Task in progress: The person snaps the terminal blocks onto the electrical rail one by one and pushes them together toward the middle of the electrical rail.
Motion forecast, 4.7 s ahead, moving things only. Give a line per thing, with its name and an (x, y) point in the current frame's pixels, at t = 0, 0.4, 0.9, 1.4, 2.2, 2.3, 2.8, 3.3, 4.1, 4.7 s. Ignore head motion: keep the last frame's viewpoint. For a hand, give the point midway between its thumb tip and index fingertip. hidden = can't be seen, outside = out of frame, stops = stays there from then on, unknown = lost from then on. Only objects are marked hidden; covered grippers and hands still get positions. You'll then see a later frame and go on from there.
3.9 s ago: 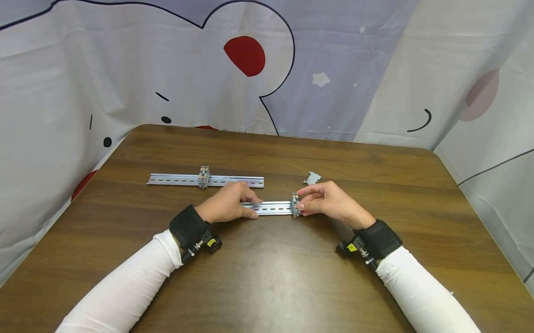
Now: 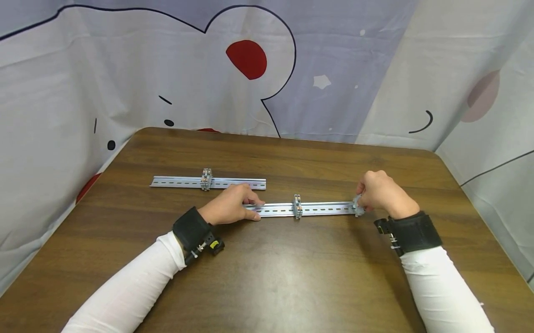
gray terminal block: (358, 206) (356, 207) (357, 207) (356, 206) (355, 207) (353, 207) (353, 207) (352, 205) (348, 205) (334, 206)
right hand: (354, 200) (352, 199) (351, 198) (350, 197) (350, 196) (348, 196) (342, 198) (349, 200) (344, 201) (331, 201)

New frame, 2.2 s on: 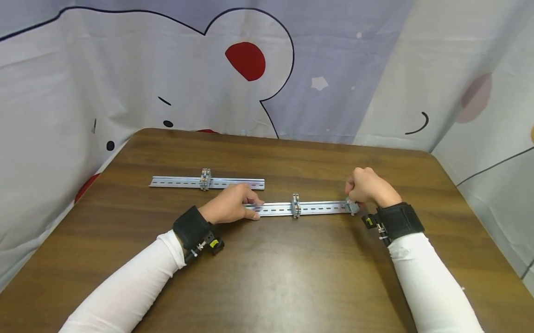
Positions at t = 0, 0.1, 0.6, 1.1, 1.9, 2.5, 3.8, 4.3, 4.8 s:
gray terminal block: (352, 206) (351, 207) (351, 206) (350, 204) (345, 205) (331, 205) (303, 206) (300, 207) (299, 206)
right hand: (347, 196) (345, 196) (340, 197) (346, 199) (342, 201) (329, 201) (302, 200) (298, 201) (296, 201)

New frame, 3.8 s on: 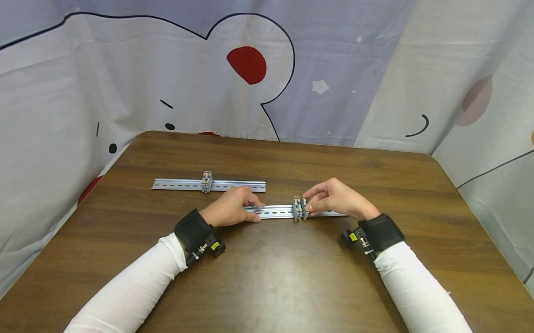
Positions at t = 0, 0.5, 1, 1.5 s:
right hand: (302, 203) (298, 203) (297, 203) (329, 211)

